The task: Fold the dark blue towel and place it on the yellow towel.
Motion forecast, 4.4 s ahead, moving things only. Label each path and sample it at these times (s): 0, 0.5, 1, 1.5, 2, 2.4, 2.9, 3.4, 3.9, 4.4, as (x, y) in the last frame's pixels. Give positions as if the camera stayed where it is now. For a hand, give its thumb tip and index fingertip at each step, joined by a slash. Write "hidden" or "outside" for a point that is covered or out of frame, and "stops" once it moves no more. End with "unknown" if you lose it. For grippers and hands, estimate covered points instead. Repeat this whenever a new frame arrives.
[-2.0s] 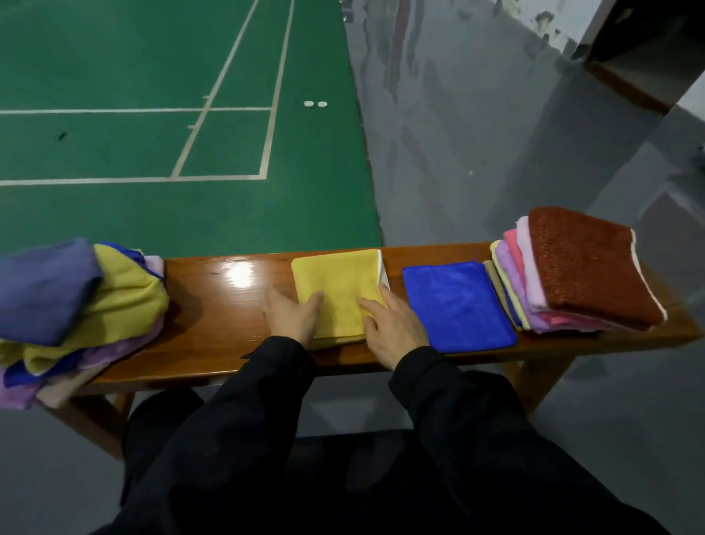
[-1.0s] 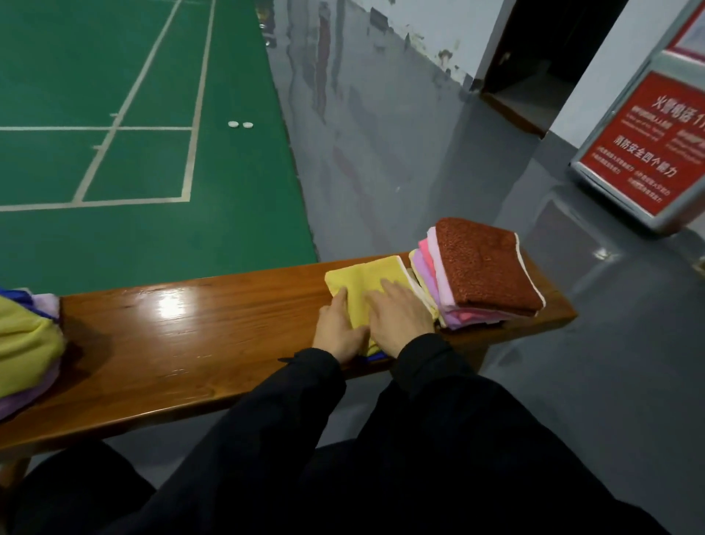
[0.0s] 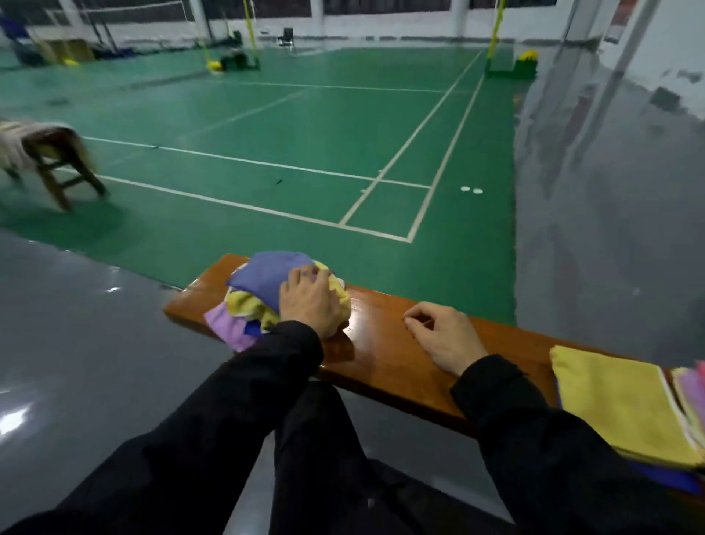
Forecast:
dark blue towel: (270, 274) (319, 254) (529, 317) (537, 335) (527, 242) (485, 365) (482, 341) (476, 319) (477, 312) (473, 320)
left hand: (334, 293)/(324, 279) (304, 237)/(301, 236) (462, 231)/(466, 229) (454, 297)/(443, 293) (418, 213)/(439, 190) (383, 394)/(403, 387) (400, 342)/(397, 345) (411, 309)/(405, 313) (413, 308)/(399, 297) (411, 335)/(388, 333)
right hand: (406, 318)/(402, 323) (420, 323)/(414, 325) (468, 303)/(498, 252) (559, 280)/(542, 270) (634, 218)/(619, 199) (541, 423)/(539, 422) (545, 360)/(544, 364) (538, 332)/(544, 338) (530, 334)/(546, 327) (458, 357)/(464, 335)

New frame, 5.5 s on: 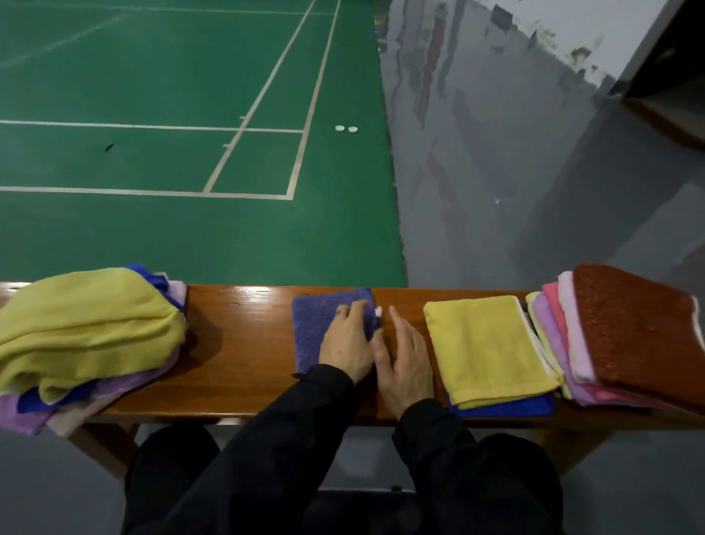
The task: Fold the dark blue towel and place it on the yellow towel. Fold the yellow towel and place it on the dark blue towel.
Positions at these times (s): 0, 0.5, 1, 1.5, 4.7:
dark blue towel: (328, 327) (338, 335) (447, 328) (495, 343) outside
yellow towel: (88, 329) (88, 329) (88, 329) (88, 329) (320, 360)
left hand: (379, 326)/(370, 309) (330, 333)/(299, 327) (450, 318)/(446, 294) (460, 357)/(432, 330) (306, 289)/(326, 289)
right hand: (379, 335)/(391, 310) (364, 353)/(371, 319) (460, 311)/(431, 301) (480, 364)/(472, 348) (364, 352)/(317, 363)

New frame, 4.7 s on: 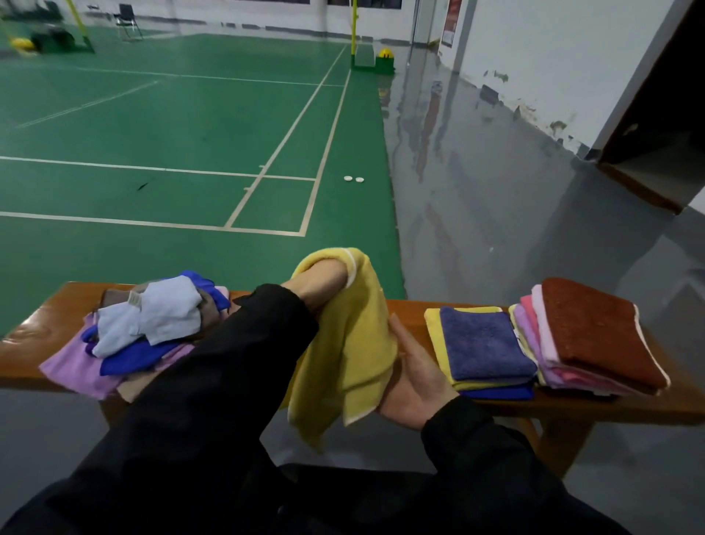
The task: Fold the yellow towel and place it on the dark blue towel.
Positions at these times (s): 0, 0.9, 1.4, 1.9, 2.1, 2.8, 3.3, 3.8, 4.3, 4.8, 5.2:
yellow towel: (344, 342) (367, 367) (395, 331) (385, 303) (403, 291) (400, 285) (403, 280) (400, 253) (343, 348) stops
left hand: (341, 276)/(354, 279) (337, 280)/(359, 308) (306, 222)/(325, 244) (293, 213)/(308, 241) (327, 284)/(340, 267) (288, 199)/(304, 211) (274, 196)/(271, 207) (265, 183)/(233, 137) (321, 357)/(310, 346) (313, 350)/(314, 337) (297, 354)/(301, 350)
right hand: (384, 316)/(348, 329) (426, 296)/(397, 303) (480, 231)/(472, 233) (487, 200)/(475, 208) (515, 193)/(475, 195) (513, 198)/(496, 196) (511, 201)/(517, 204) (504, 173)/(502, 156) (376, 361)/(373, 337) (386, 352)/(385, 329) (416, 342)/(407, 340)

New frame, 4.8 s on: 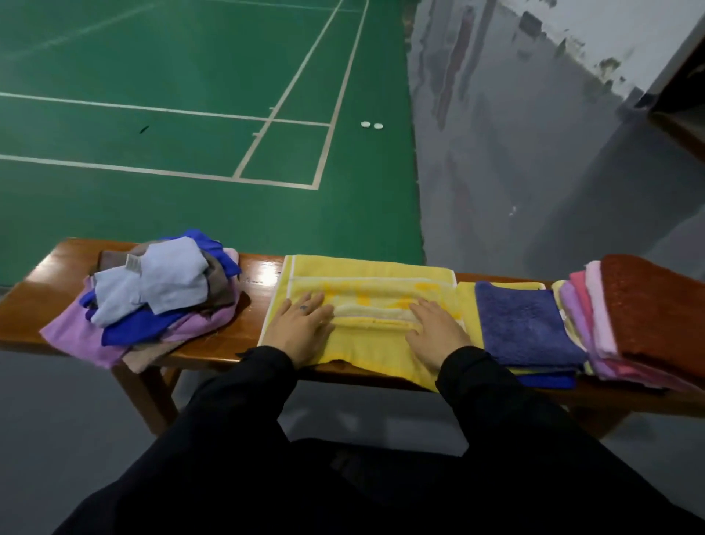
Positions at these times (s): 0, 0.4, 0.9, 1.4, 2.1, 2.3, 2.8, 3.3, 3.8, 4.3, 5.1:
yellow towel: (369, 317) (371, 319) (370, 321) (360, 320) (361, 321) (362, 322) (363, 319) (363, 304) (373, 272) (361, 316) (363, 318)
left hand: (332, 324)/(333, 308) (316, 328)/(319, 323) (305, 323)/(312, 317) (264, 332)/(267, 323) (272, 383)/(267, 378) (280, 344)/(273, 341) (303, 303)/(300, 299) (273, 259)/(274, 268) (244, 231)/(237, 203) (290, 313)/(269, 298) (315, 339)/(311, 330)
right hand: (413, 329)/(411, 302) (447, 320)/(436, 316) (451, 322)/(443, 314) (440, 341)/(434, 337) (428, 396)/(429, 393) (428, 347)/(424, 338) (421, 298)/(441, 309) (455, 292)/(450, 261) (502, 236)/(503, 236) (396, 339)/(391, 322) (411, 362)/(409, 342)

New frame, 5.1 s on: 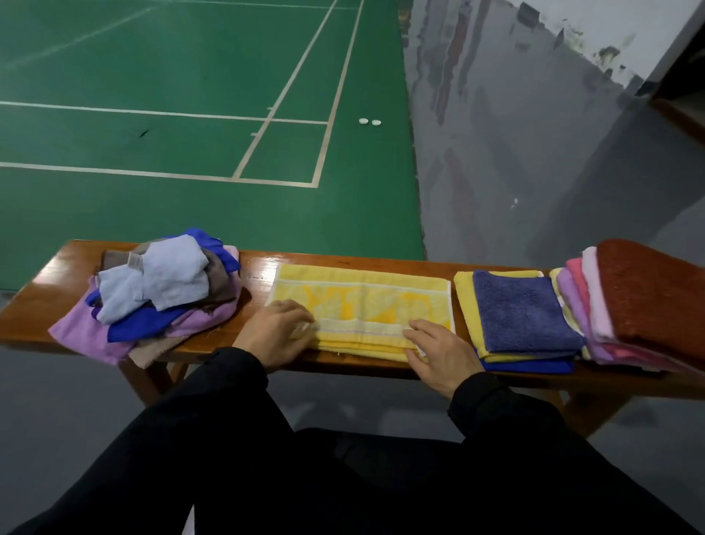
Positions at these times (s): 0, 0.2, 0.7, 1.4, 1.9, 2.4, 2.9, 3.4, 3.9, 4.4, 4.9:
yellow towel: (361, 311) (360, 311) (360, 309) (361, 310) (360, 313) (359, 315) (359, 319) (374, 318) (407, 314) (411, 317) (483, 274)
left hand: (314, 332)/(310, 323) (315, 345)/(315, 332) (305, 336)/(310, 330) (289, 334)/(297, 312) (311, 341)/(311, 314) (358, 327)/(342, 294) (292, 305)/(268, 309) (329, 270)/(321, 262) (472, 324)/(450, 295) (410, 314)/(394, 323) (501, 262)/(497, 260)
right hand: (409, 352)/(408, 334) (414, 354)/(410, 338) (411, 341)/(411, 335) (423, 334)/(422, 328) (408, 351)/(408, 327) (377, 331)/(389, 297) (388, 321)/(392, 302) (452, 314)/(444, 301) (508, 326)/(496, 311) (427, 359)/(420, 350) (512, 281)/(475, 284)

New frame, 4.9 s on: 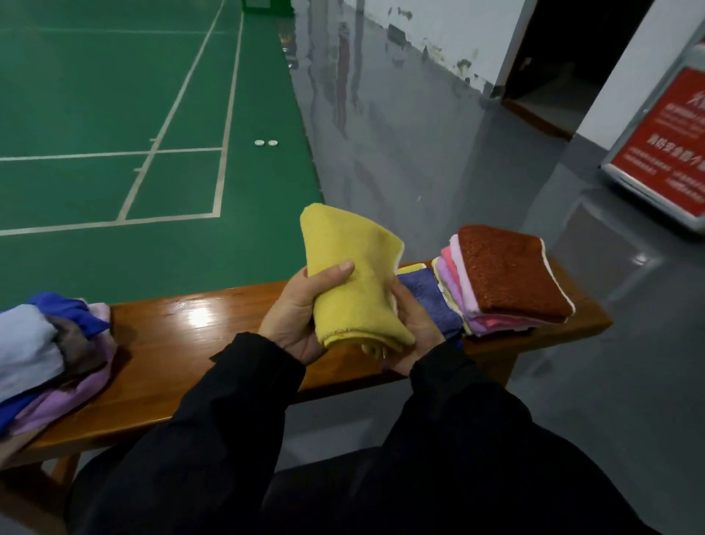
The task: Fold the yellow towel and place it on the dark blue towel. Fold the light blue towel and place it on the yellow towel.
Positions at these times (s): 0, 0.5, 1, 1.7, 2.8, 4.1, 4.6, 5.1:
yellow towel: (355, 279) (398, 300) (413, 296) stops
light blue towel: (24, 351) (24, 351) (24, 351) outside (245, 354) (221, 240) (255, 351) (256, 337)
left hand: (352, 269)/(359, 265) (417, 310)/(363, 271) (334, 294)/(343, 295) (17, 352)/(17, 355) (240, 312)/(226, 317) (135, 189)/(127, 201) (214, 418)/(217, 417) (190, 324)/(193, 322)
right hand: (380, 280)/(355, 289) (425, 278)/(414, 258) (340, 294)/(335, 296) (242, 356)/(234, 362) (263, 284)/(246, 290) (318, 197)/(301, 175) (335, 382)/(334, 386) (319, 297)/(324, 310)

